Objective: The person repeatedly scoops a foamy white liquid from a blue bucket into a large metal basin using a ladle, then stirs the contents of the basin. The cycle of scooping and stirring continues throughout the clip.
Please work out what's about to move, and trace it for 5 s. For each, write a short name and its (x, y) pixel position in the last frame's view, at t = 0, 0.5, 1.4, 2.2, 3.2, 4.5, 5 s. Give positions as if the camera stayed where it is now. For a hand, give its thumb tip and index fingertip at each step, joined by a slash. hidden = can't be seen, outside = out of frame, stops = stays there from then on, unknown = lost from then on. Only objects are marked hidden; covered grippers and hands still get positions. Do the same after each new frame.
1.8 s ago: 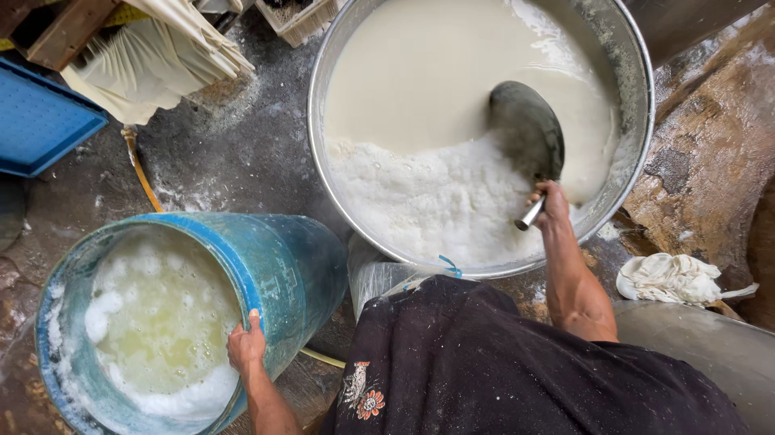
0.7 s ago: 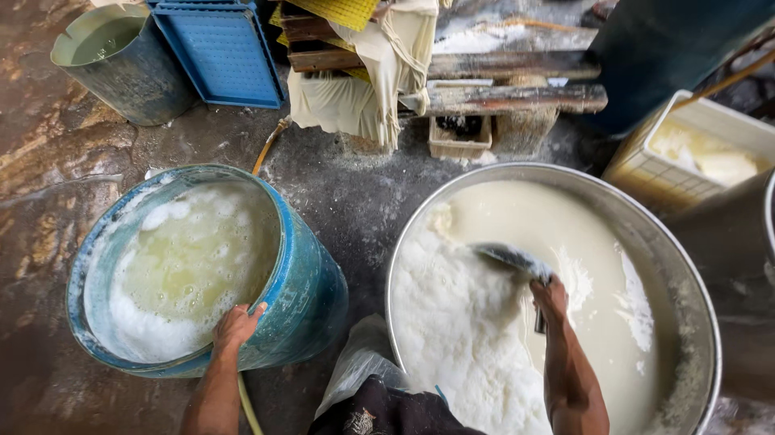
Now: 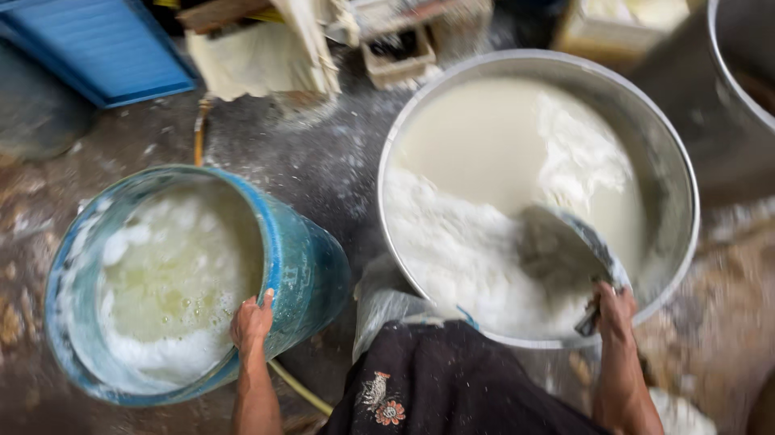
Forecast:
large metal ladle: (579, 251) (563, 196) (506, 182) (575, 247) (207, 194) (369, 189) (500, 169)
left hand: (270, 290)/(260, 295) (301, 281)/(284, 287) (298, 284)/(282, 290) (279, 304)/(271, 302) (210, 331)/(211, 330) (200, 312)/(192, 310) (281, 303)/(268, 304)
right hand: (596, 275)/(601, 273) (559, 243)/(563, 243) (526, 195)/(531, 186) (604, 271)/(611, 266) (260, 200)/(269, 196) (417, 244)/(420, 249) (501, 220)/(503, 227)

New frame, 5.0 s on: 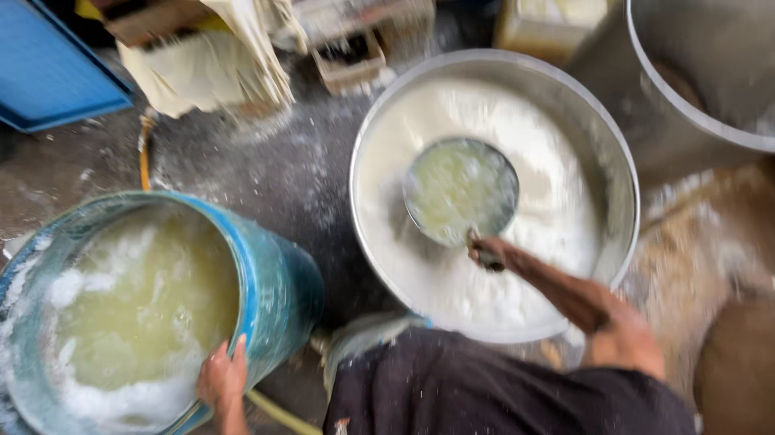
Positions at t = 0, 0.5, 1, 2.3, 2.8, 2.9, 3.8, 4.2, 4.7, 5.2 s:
large metal ladle: (461, 192) (503, 186) (550, 160) (169, 260) (195, 220) (235, 206) (463, 182) (489, 176) (581, 221) (516, 184)
left hand: (242, 338)/(228, 340) (236, 337)/(220, 341) (257, 337)/(246, 338) (142, 341)/(113, 343) (135, 341)/(110, 341) (133, 339)/(117, 337) (214, 288)/(199, 293) (202, 290)/(192, 301) (213, 282)/(201, 292) (227, 278)/(209, 288)
right hand: (465, 241)/(468, 248) (488, 231)/(490, 234) (532, 217)/(537, 219) (217, 280)/(216, 288) (263, 250)/(267, 253) (294, 244)/(297, 247) (449, 215)/(448, 225) (464, 213)/(461, 218) (571, 273)/(580, 272) (516, 221)/(518, 222)

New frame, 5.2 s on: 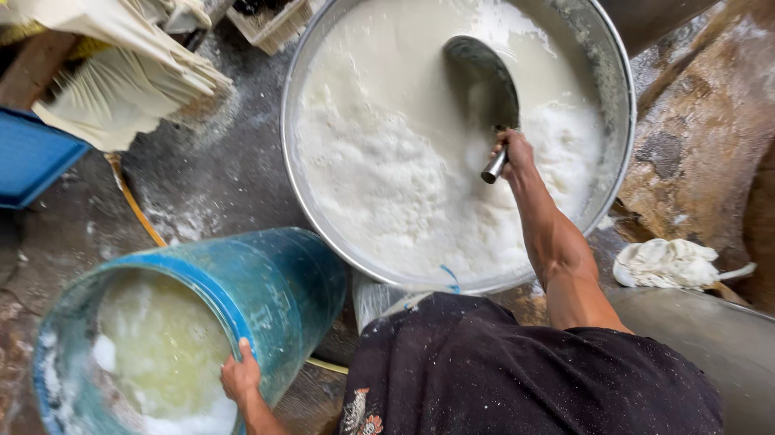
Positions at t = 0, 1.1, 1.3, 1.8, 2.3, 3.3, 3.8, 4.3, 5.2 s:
large metal ladle: (484, 89) (454, 119) (502, 127) (502, 139) (392, 62) (439, 133) (479, 154) (377, 73) (419, 130)
left hand: (242, 336)/(234, 348) (232, 342)/(225, 351) (233, 341)/(227, 353) (227, 338)/(220, 347) (231, 340)/(225, 350) (194, 343)/(187, 354) (209, 354)/(208, 359) (224, 353)/(220, 361) (205, 344)/(200, 353)
right hand: (501, 133)/(504, 131) (484, 139)/(491, 111) (534, 149)/(541, 135) (514, 189)/(519, 185) (422, 98)/(425, 93) (464, 151)/(479, 137) (493, 202)/(496, 201) (407, 109)/(410, 106) (452, 141)/(460, 120)

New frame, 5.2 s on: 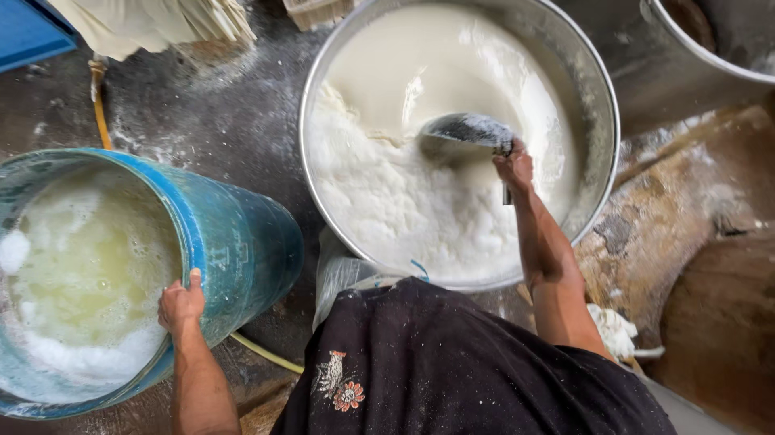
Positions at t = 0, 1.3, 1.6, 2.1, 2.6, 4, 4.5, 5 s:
large metal ladle: (469, 135) (418, 59) (409, 98) (480, 145) (522, 183) (414, 119) (473, 171) (443, 51)
left hand: (199, 269)/(186, 278) (203, 268)/(191, 277) (204, 271)/(192, 281) (197, 273)/(184, 283) (194, 270)/(184, 278) (186, 264)/(173, 276) (208, 267)/(205, 279) (167, 328)/(175, 335)
right hand: (497, 154)/(508, 139) (438, 95)/(443, 88) (433, 112)/(437, 92) (502, 165)/(513, 151) (530, 234)/(540, 224) (436, 128)/(444, 122) (486, 185)/(496, 188) (489, 123)/(498, 115)

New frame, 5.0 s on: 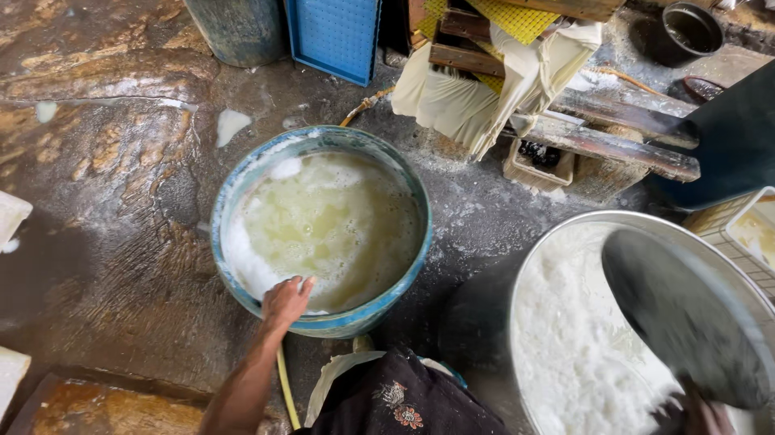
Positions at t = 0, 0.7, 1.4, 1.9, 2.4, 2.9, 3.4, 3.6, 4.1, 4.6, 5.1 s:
large metal ladle: (684, 317) (349, 178) (331, 211) (420, 222) (550, 294) (624, 347) (666, 390) (721, 428) (487, 169) (355, 154) (338, 185)
left hand: (314, 279)/(302, 286) (303, 260)/(291, 253) (301, 255)/(283, 242) (297, 256)/(290, 246) (351, 278)/(333, 262) (346, 278)/(327, 265) (351, 264)/(332, 253) (350, 273)/(334, 261) (309, 245)/(298, 236) (305, 227)/(291, 221) (314, 226)/(292, 215)
right hand: (685, 394)/(693, 395) (381, 198)/(397, 193) (351, 255)/(350, 256) (444, 278)/(445, 285) (539, 350)/(541, 353) (589, 373)/(586, 376) (624, 412)/(621, 415) outside (456, 241)/(453, 250) (380, 177)/(395, 173) (354, 227)/(351, 235)

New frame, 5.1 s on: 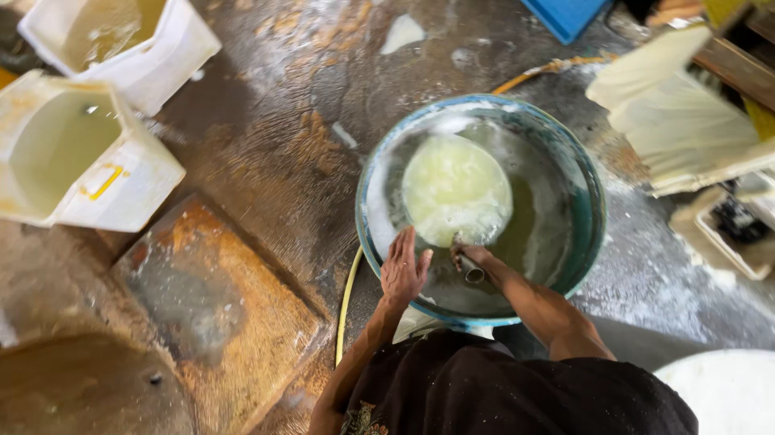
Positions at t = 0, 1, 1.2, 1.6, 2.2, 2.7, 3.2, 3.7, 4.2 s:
large metal ladle: (457, 192) (626, 371) (650, 420) outside outside outside outside (666, 416) outside
right hand: (453, 243)/(447, 249) (622, 422)/outside outside outside outside outside outside outside outside

